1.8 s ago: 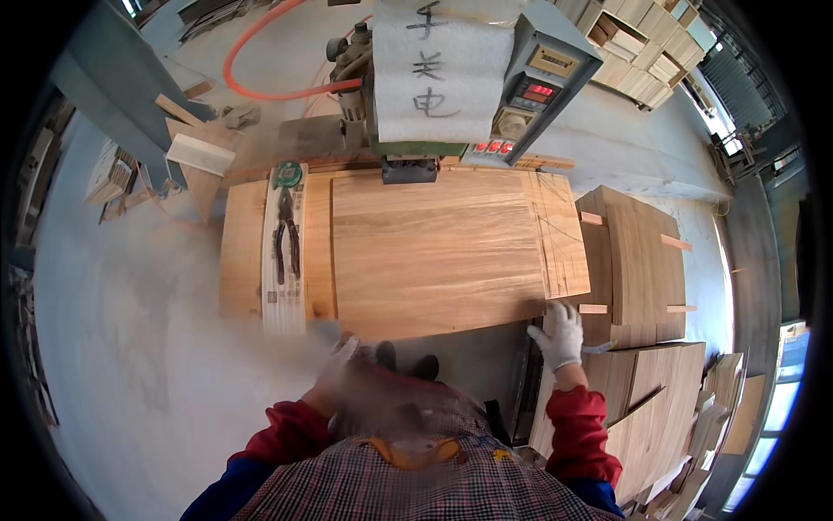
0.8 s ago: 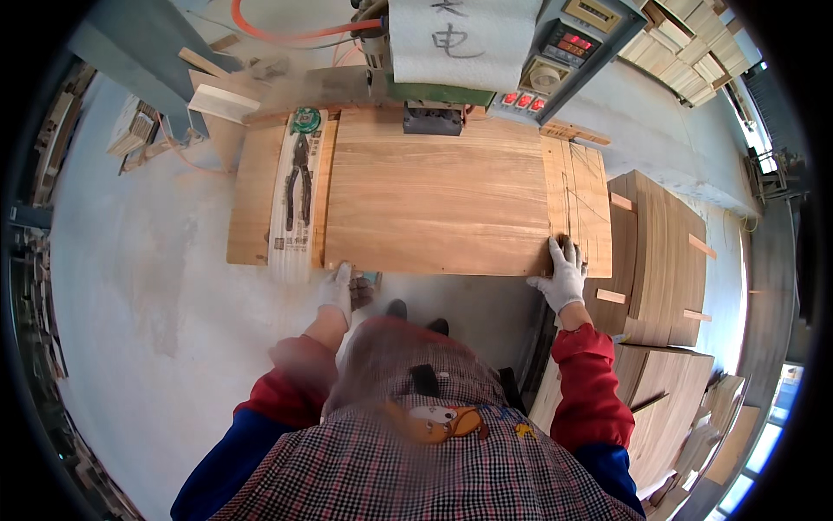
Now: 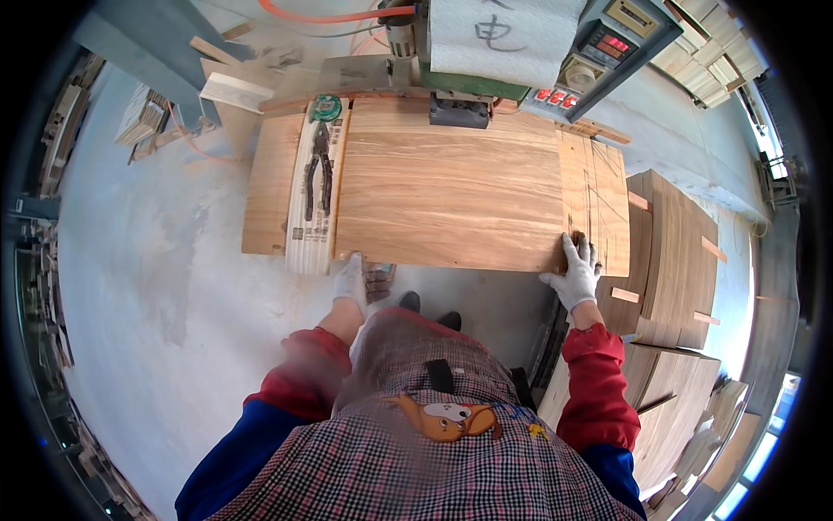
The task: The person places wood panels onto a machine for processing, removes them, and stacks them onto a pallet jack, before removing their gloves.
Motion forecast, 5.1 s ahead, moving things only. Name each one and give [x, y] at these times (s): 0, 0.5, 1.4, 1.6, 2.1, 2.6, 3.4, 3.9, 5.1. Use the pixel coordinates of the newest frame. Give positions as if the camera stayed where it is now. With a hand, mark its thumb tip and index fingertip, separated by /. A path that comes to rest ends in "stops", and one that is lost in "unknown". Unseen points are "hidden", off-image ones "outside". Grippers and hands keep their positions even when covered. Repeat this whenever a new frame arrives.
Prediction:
left hand: [354, 251]/[377, 267] [351, 250]/[374, 267] [321, 238]/[318, 228] [321, 230]/[312, 203] [325, 232]/[318, 207] [322, 231]/[315, 206] [394, 270]/[398, 221] [405, 270]/[414, 214] [409, 271]/[418, 222]

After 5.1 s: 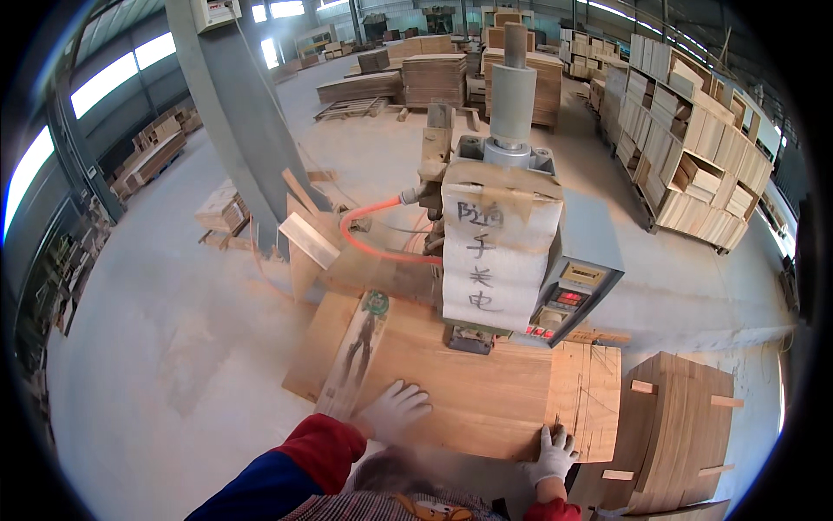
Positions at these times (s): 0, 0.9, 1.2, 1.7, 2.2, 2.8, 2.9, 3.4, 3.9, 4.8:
wood panel: [458, 384] [462, 385] [469, 390] [511, 413] [539, 490] outside outside outside hidden hidden
left hand: [413, 442]/[429, 407] [404, 439]/[421, 403] [419, 446]/[436, 408] [451, 471]/[478, 442] [440, 498]/[471, 498] outside outside [592, 515]/[610, 507] [646, 383]/[651, 366] [661, 367]/[667, 355]

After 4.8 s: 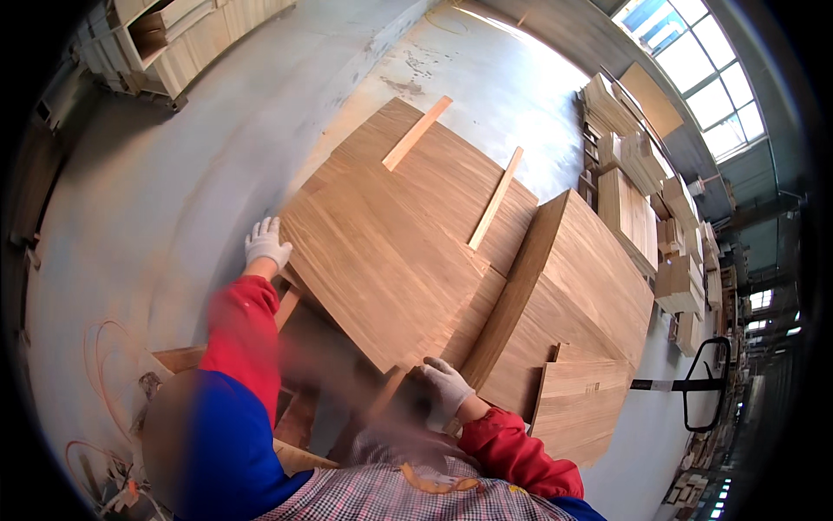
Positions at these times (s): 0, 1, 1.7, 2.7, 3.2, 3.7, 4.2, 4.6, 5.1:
wood panel: [384, 258] [386, 286] [429, 267] [358, 500] outside outside outside outside outside
left hand: [283, 241]/[275, 220] [265, 283]/[257, 285] [289, 230]/[330, 238] outside/[268, 520] outside outside outside stops
right hand: [424, 365]/[424, 359] [432, 397]/[434, 394] [555, 300]/[542, 295] [435, 415]/[423, 406] [365, 461]/[357, 450] [370, 494]/[343, 469] [339, 495]/[302, 474] [334, 487]/[294, 465] [336, 487]/[292, 464]

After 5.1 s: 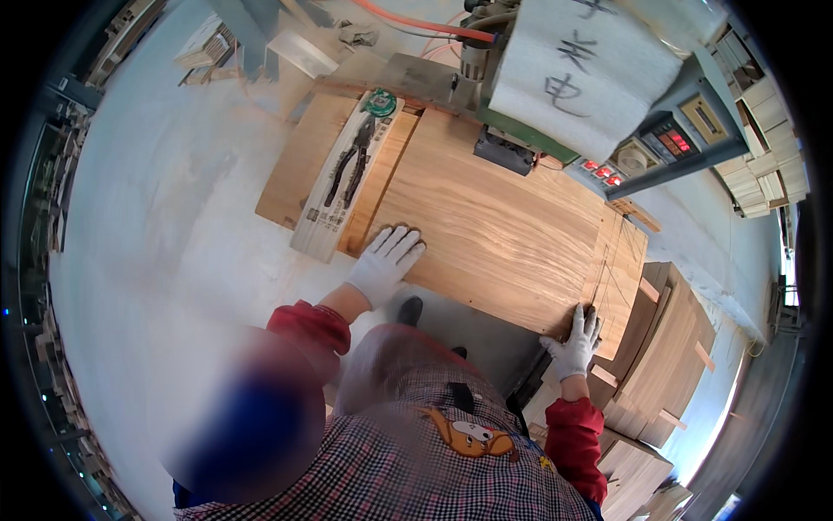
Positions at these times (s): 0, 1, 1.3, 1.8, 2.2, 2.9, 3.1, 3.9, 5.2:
wood panel: [488, 224] [474, 215] [468, 213] [468, 213] [465, 211] [472, 213] stops

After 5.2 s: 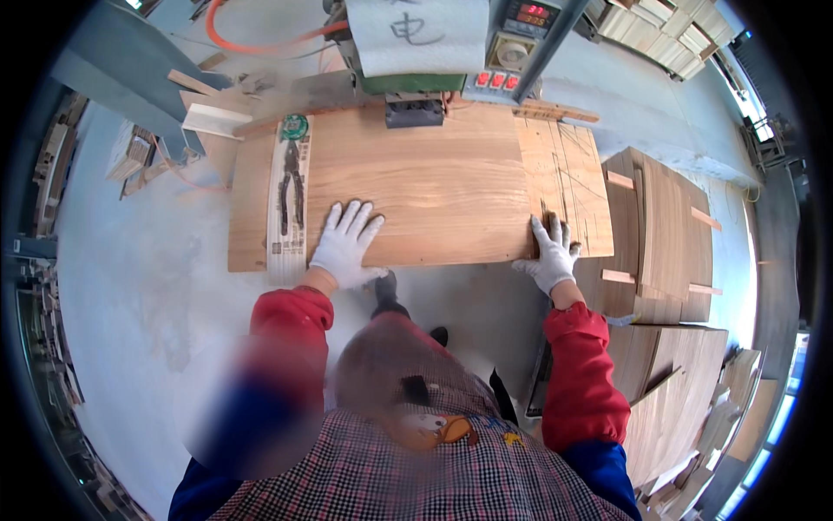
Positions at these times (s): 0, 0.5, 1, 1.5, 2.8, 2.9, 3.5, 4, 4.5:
wood panel: [419, 185] [420, 183] [424, 185] [422, 186] [422, 186] [422, 187] [471, 192] [545, 286] [634, 420]
left hand: [383, 270]/[380, 217] [379, 270]/[378, 216] [382, 271]/[377, 218] [382, 271]/[377, 218] [381, 270]/[377, 217] [380, 270]/[377, 217] [442, 283]/[441, 230] [419, 311]/[457, 289] [581, 413]/[590, 421]
right hand: [516, 268]/[536, 221] [516, 269]/[535, 220] [515, 272]/[536, 220] [513, 270]/[534, 221] [512, 268]/[533, 219] [512, 269]/[533, 220] [554, 275]/[576, 248] [560, 370]/[546, 371] [580, 490]/[573, 481]

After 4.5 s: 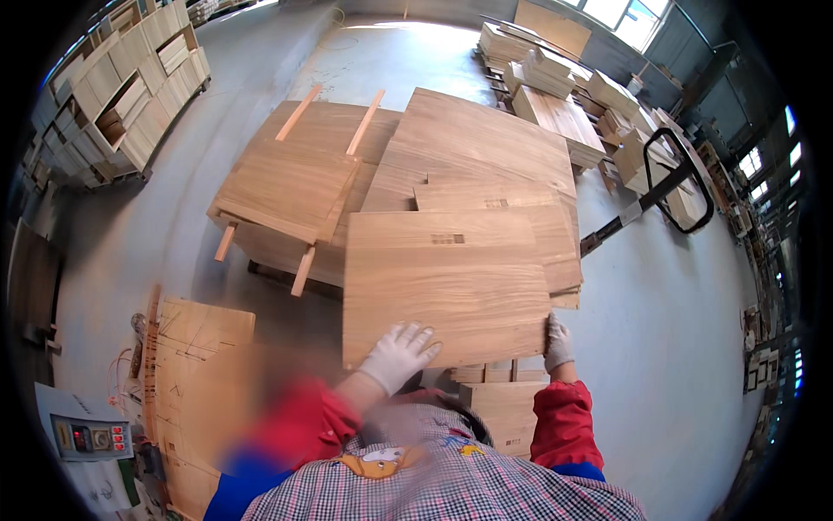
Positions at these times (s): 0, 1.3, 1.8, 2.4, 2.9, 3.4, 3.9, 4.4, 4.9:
wood panel: [446, 287] [474, 224] stops
wood panel: [286, 189] [289, 193] [255, 195] [245, 372] [235, 417] [215, 450] [210, 457] [207, 462] [198, 478]
left hand: [420, 360]/[436, 345] [307, 247]/[308, 255] [239, 255]/[248, 251] [270, 462]/[266, 443] [279, 505]/[295, 488] [293, 520]/outside outside/[257, 519] stops
right hand: [552, 314]/[542, 318] [451, 225]/[453, 211] [382, 221]/[380, 228] [340, 303]/[333, 318] [307, 444]/[303, 436] [283, 408]/[264, 389] [277, 391]/[238, 360] [275, 397]/[234, 366] unknown

